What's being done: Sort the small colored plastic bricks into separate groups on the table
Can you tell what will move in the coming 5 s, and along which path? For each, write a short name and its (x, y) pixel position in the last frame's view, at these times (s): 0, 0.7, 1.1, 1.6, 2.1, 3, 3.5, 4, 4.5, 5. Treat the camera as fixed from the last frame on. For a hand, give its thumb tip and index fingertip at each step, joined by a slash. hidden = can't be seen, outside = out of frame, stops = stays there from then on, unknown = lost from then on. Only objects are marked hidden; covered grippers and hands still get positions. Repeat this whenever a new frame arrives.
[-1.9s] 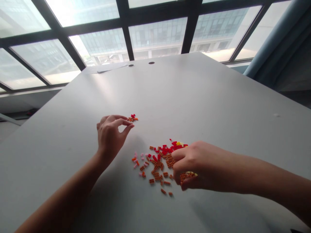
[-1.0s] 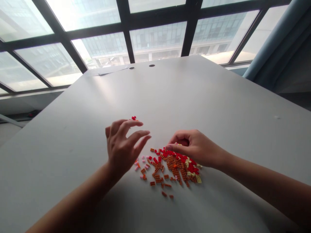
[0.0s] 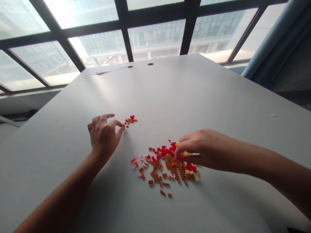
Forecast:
left hand: (121, 127)/(120, 127) (128, 126)/(129, 128) (133, 127)/(135, 129) (133, 129)/(136, 131) (134, 129)/(136, 132) stops
right hand: (182, 160)/(183, 165) (178, 160)/(174, 167) (180, 162)/(169, 152) (170, 171)/(165, 153) (177, 155)/(171, 153) (186, 148)/(168, 149) (187, 147)/(169, 147) (188, 149)/(169, 150) (191, 146)/(176, 156) (190, 149)/(177, 164)

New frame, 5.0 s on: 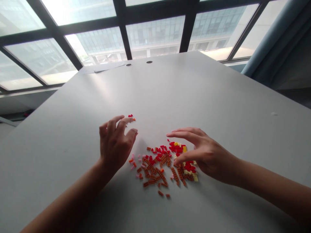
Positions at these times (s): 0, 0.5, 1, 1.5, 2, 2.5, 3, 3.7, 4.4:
small brown brick: hidden hidden hidden hidden hidden (178, 172) (174, 167) (131, 128) (130, 126)
left hand: (133, 129)/(135, 133) (133, 129)/(135, 132) (133, 130)/(135, 133) (134, 129)/(135, 133) (157, 154)/(156, 158) (161, 163)/(161, 165) (172, 165)/(169, 165) (128, 127)/(128, 128) (166, 160)/(167, 159)
right hand: (189, 149)/(176, 164) (181, 158)/(180, 174) (185, 160)/(177, 181) (188, 169)/(186, 176) (182, 169)/(183, 172) (180, 167)/(182, 170) (180, 161)/(177, 163) (185, 167)/(182, 166) (183, 159)/(178, 160)

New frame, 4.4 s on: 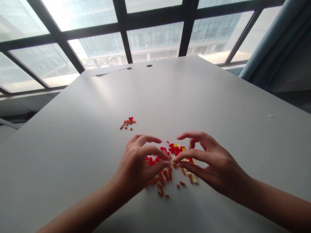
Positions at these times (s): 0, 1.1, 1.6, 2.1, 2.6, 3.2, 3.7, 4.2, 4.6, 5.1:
small brown brick: (174, 162) (128, 126) (127, 129) (126, 133) (125, 131) (127, 131) (129, 130) (129, 130) (129, 130) hidden
small pale yellow brick: hidden hidden hidden hidden hidden hidden hidden (173, 159) (168, 158) (148, 137)
left hand: (166, 161)/(166, 160) (127, 126)/(127, 127) (129, 129)/(130, 128) (129, 129)/(126, 126) (124, 131)/(121, 132) (136, 131)/(136, 133) (158, 154)/(159, 156) (159, 153)/(160, 156) (165, 155)/(163, 158) (145, 136)/(144, 138)
right hand: (182, 160)/(177, 161) (191, 172)/(189, 177) (186, 160)/(183, 165) (186, 157)/(180, 161) (186, 154)/(181, 159) (181, 159)/(175, 161) (178, 159)/(176, 159) (177, 158)/(175, 159) (173, 157)/(170, 157) (174, 149)/(170, 150)

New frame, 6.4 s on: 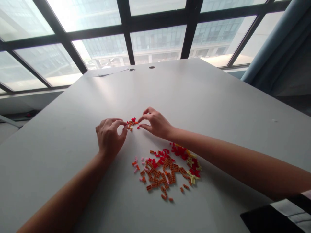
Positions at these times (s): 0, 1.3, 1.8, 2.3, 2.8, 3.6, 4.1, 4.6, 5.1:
left hand: (126, 125)/(126, 126) (128, 126)/(129, 127) (128, 126)/(130, 127) (128, 127)/(130, 127) (158, 147)/(159, 149) (171, 160)/(172, 160) (169, 159)/(171, 160) stops
right hand: (140, 125)/(138, 123) (188, 157)/(182, 157) (203, 156)/(193, 166) (200, 171)/(196, 174) (190, 164)/(189, 165) (194, 165)/(192, 168) (198, 176)/(194, 178) (200, 169)/(204, 173) (194, 175)/(192, 182)

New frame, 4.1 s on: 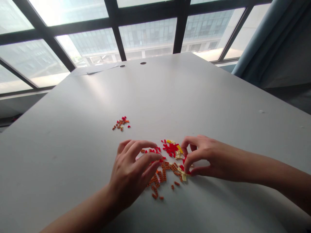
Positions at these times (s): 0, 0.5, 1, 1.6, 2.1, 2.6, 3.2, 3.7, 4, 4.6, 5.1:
small red brick: hidden hidden hidden hidden (132, 130) (118, 125) hidden hidden hidden hidden hidden
left hand: (158, 158)/(160, 159) (158, 157)/(160, 158) (158, 157)/(160, 158) (158, 157)/(159, 158) (130, 130)/(130, 131) (115, 126)/(118, 125) (114, 127)/(115, 125) (113, 129)/(115, 126) (114, 130)/(118, 127) (118, 129)/(119, 126) (118, 128)/(119, 126)
right hand: (189, 172)/(185, 175) (190, 165)/(194, 168) (184, 171)/(182, 179) (184, 163)/(183, 168) (186, 160)/(184, 164) (146, 130)/(143, 131) (148, 117)/(142, 117) (186, 146)/(182, 150) (183, 146)/(178, 148) (186, 149)/(183, 152) (181, 154)/(180, 161)

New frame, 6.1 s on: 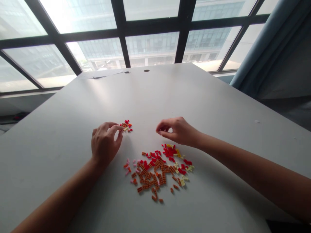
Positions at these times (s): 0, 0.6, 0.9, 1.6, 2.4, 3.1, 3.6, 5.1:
small pale yellow brick: (158, 133) (133, 124) stops
right hand: (160, 132)/(157, 134) (141, 124)/(136, 124) (174, 141)/(172, 145) (177, 152)/(173, 155) (177, 147)/(170, 152) (181, 144)/(170, 149) (181, 146)/(167, 149) (183, 144)/(179, 156)

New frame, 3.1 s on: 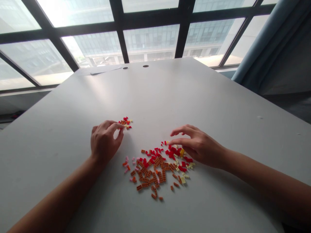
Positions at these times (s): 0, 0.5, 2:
right hand: (181, 141)/(170, 146) (181, 142)/(167, 146) (184, 141)/(179, 153)

